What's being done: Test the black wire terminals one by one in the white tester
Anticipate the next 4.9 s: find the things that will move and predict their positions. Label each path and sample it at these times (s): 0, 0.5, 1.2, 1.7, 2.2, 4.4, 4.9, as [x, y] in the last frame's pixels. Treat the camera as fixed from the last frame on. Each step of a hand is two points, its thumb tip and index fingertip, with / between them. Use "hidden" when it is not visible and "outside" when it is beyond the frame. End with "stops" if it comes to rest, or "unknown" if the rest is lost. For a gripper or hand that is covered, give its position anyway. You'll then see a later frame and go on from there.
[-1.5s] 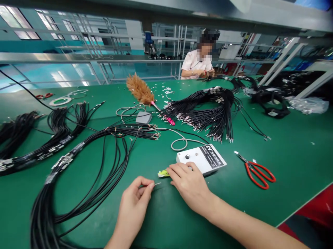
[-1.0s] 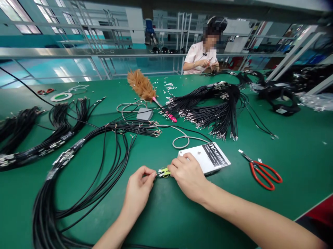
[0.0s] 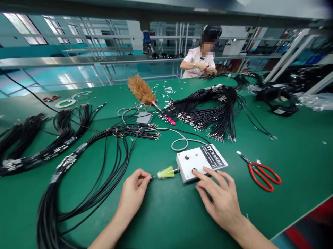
right hand: [200, 184]/[197, 187] [194, 202]/[187, 202] [170, 175]/[168, 173] [171, 173]/[169, 173] [206, 184]/[201, 188] [178, 224]/[169, 209] [167, 206]/[167, 202]

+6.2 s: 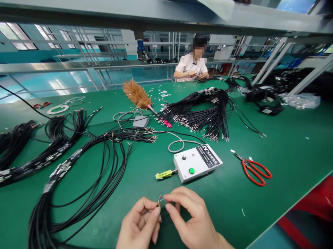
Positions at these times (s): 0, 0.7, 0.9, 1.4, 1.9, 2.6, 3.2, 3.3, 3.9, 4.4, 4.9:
black wire with stripped end: [159, 203] [160, 205] [163, 201] [160, 203] [151, 186] [154, 179] [154, 177] [154, 179] [152, 188] [151, 184] [153, 179]
left hand: [164, 205]/[158, 214] [164, 203]/[162, 199] [163, 199]/[163, 202] [162, 203]/[161, 211] [154, 182]/[148, 192] [156, 175]/[152, 182] [157, 175]/[152, 182] [156, 176]/[150, 184] [154, 184]/[148, 193] [153, 180]/[148, 189] [155, 176]/[152, 183]
right hand: [170, 206]/[163, 202] [160, 202]/[162, 209] [160, 202]/[165, 210] [165, 206]/[165, 204] [170, 176]/[166, 171] [166, 173]/[168, 176] [200, 183]/[197, 187] [198, 183]/[195, 186] [174, 182]/[169, 179] [166, 176]/[166, 175] [167, 170]/[168, 176]

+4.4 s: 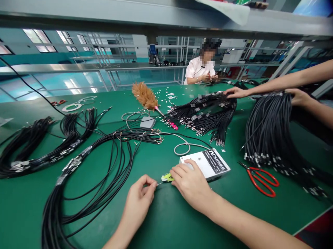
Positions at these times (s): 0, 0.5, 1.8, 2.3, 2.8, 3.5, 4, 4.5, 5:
black wire with stripped end: [157, 185] [159, 180] [123, 170] hidden hidden hidden hidden hidden hidden
black wire with stripped end: hidden hidden hidden hidden [178, 223] [176, 217] [176, 217] [172, 216] [168, 212]
left hand: [160, 181]/[154, 189] [162, 177]/[158, 184] [123, 156]/[119, 163] outside unknown
right hand: [172, 178]/[172, 176] [173, 172]/[174, 178] [208, 204]/[201, 202] [202, 227]/[193, 225] [186, 221]/[183, 225] [187, 207]/[184, 214] [185, 211]/[183, 217] [173, 217]/[176, 224] [175, 211]/[173, 216]

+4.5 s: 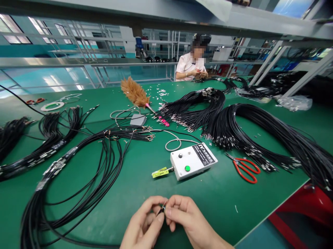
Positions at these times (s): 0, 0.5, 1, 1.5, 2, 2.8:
black wire with stripped end: [161, 210] [158, 207] [162, 205] [157, 205] [157, 204] [147, 180]
right hand: [162, 210]/[166, 217] [163, 204]/[163, 210] [157, 206]/[160, 213] [167, 201]/[166, 207] [159, 200]/[164, 204] [164, 172]/[164, 171]

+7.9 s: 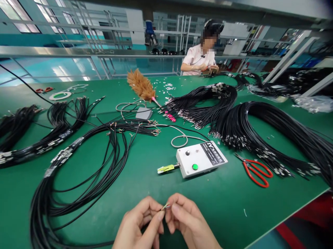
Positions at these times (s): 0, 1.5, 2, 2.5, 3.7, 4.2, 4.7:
black wire with stripped end: [162, 210] [162, 197] [160, 199] [159, 202] [162, 202] [162, 198] [163, 197]
right hand: [172, 203]/[167, 210] [160, 198]/[161, 206] [161, 198]/[162, 207] [167, 200]/[164, 204] [167, 198]/[165, 203] [167, 198]/[164, 204] [172, 196]/[169, 193]

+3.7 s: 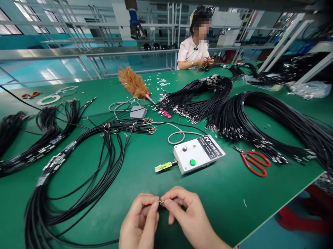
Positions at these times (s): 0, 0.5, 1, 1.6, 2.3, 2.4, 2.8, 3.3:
black wire with stripped end: [160, 202] [159, 198] [160, 197] [151, 182] [154, 171] [154, 170] [155, 171] [148, 172]
left hand: [160, 200]/[159, 204] [162, 198]/[158, 188] [162, 191]/[160, 198] [154, 178]/[149, 187] [154, 168]/[152, 175] [155, 168]/[153, 174] [156, 167]/[153, 174] [149, 169]/[146, 176]
right hand: [164, 198]/[163, 203] [164, 198]/[162, 203] [170, 195]/[167, 191] [170, 167]/[164, 163] [167, 164]/[169, 169] [167, 165]/[168, 169] [199, 163]/[193, 159] [199, 173]/[196, 177]

